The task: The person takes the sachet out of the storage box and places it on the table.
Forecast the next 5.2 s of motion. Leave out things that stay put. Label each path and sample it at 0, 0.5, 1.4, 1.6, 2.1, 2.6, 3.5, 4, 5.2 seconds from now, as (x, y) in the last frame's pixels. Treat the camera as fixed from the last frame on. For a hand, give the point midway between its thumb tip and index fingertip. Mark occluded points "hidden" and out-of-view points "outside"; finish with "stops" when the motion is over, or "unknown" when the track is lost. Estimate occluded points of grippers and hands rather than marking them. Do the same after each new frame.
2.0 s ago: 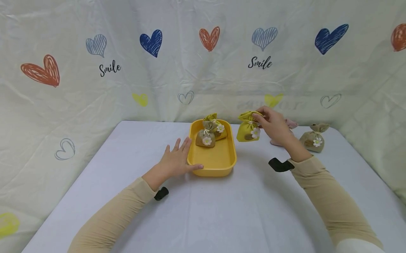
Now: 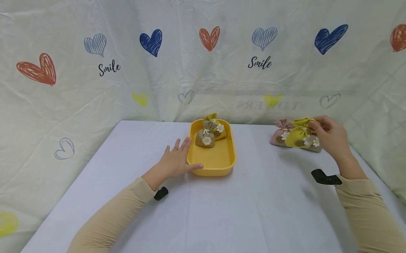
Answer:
yellow sachet with white flower: (299, 135) (313, 138) (332, 141) (336, 142) (344, 147) stops
right hand: (317, 122) (331, 125) (350, 129) (355, 129) (361, 134) (360, 135) (361, 136) (365, 135) (372, 129)

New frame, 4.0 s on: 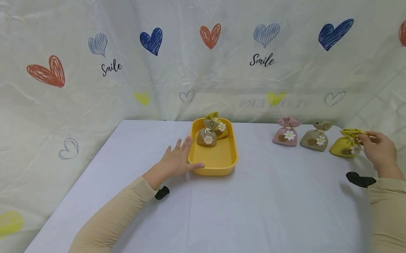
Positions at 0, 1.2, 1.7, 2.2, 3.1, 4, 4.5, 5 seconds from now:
right hand: (371, 133) (379, 127) (362, 130) (331, 130) (288, 125) (257, 120) (241, 120) (231, 121)

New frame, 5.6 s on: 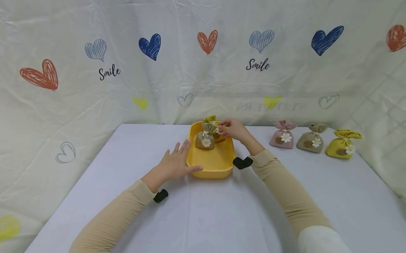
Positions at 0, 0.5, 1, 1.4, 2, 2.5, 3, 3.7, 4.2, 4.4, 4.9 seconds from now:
brown sachet with white flower: (205, 138) (205, 138) (205, 138) (204, 138) (207, 136) (209, 133) (209, 135) (212, 135) (215, 135) (219, 134) (225, 134)
right hand: (224, 126) (221, 126) (218, 129) (217, 130) (216, 126) (218, 122) (218, 123) (221, 123) (227, 122) (229, 120) (238, 121)

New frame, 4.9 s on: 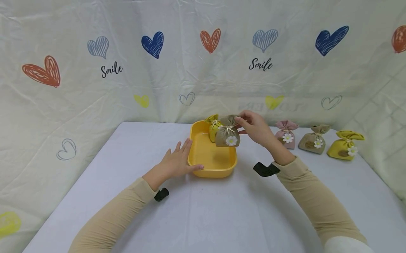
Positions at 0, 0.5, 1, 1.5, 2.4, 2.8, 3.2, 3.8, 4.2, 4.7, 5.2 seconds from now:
brown sachet with white flower: (228, 134) (237, 133) (247, 134) (255, 135) (277, 141) (287, 145) (292, 148) (295, 154) stops
right hand: (241, 121) (250, 119) (261, 120) (272, 122) (295, 129) (306, 133) (311, 137) (314, 143) (314, 145) (313, 144) (321, 139)

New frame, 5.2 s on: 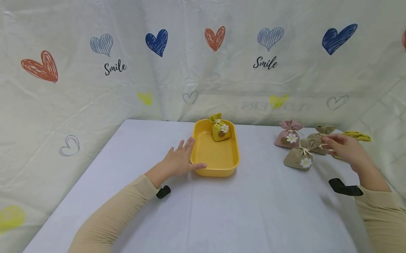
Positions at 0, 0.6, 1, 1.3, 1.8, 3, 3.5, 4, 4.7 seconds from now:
right hand: (327, 140) (327, 125) (305, 117) (291, 113) (270, 107) (236, 114) (229, 114) (227, 113) (225, 118)

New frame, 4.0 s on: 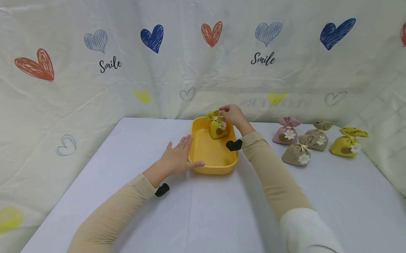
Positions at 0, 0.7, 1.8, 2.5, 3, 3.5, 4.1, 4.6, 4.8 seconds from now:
yellow sachet with white flower: (218, 126) (218, 127) (214, 123) (217, 121) (223, 125) (234, 131) (258, 134) (282, 134) (293, 133)
right hand: (225, 111) (223, 115) (223, 111) (227, 107) (233, 110) (246, 116) (273, 119) (300, 119) (314, 119)

